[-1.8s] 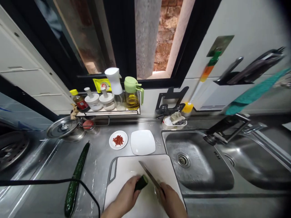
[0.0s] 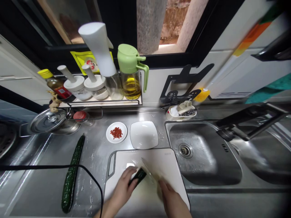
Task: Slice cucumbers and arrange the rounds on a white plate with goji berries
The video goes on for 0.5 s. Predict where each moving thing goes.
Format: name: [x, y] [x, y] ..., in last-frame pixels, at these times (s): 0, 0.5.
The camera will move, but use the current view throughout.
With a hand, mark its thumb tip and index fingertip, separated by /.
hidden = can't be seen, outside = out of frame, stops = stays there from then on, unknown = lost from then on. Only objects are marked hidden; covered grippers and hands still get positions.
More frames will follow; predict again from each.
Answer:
cucumber with a cut end: [129, 185] [125, 195]
left hand: [134, 178]/[136, 171] [141, 190]/[140, 186]

